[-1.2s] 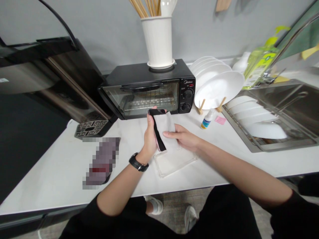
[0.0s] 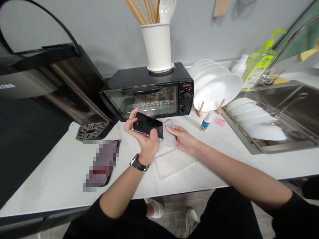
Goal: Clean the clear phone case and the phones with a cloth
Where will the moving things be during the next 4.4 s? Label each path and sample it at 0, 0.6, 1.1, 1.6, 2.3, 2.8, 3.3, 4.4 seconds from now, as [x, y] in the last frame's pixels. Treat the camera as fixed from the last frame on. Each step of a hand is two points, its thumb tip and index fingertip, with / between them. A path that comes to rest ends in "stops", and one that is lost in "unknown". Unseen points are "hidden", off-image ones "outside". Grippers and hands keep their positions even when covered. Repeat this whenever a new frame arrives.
black-screened smartphone: [149, 126] [169, 123] [163, 118] [177, 112] [175, 113] [179, 110] [163, 127] [167, 141]
light gray cleaning cloth: [169, 134] [183, 113] [180, 114] [183, 112] [179, 123] [183, 117] [172, 132] hidden
clear phone case: [174, 163] [174, 163] [174, 163] [174, 163] [174, 163] [183, 161] [123, 150] hidden
left hand: [155, 127]/[135, 116] [162, 118]/[162, 113] [152, 119]/[152, 116] [176, 126]/[171, 124] [171, 126]/[166, 126] [180, 159]/[168, 136] [118, 159]/[123, 143] [172, 142]/[167, 130]
right hand: [164, 127]/[162, 131] [180, 112]/[181, 112] [176, 115]/[174, 117] [177, 115]/[174, 116] [175, 119]/[173, 122] [177, 115]/[175, 120] [168, 129]/[165, 134] unknown

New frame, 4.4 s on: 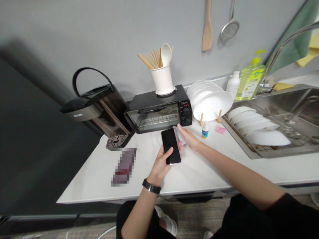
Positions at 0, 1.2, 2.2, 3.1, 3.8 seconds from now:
black-screened smartphone: [171, 146] [173, 151] [174, 154] stops
light gray cleaning cloth: hidden [180, 136] [180, 136] [175, 146] [176, 154]
left hand: [174, 147]/[172, 138] [181, 155]/[175, 146] [178, 167]/[165, 150] [176, 167]/[160, 150] [174, 168]/[159, 149]

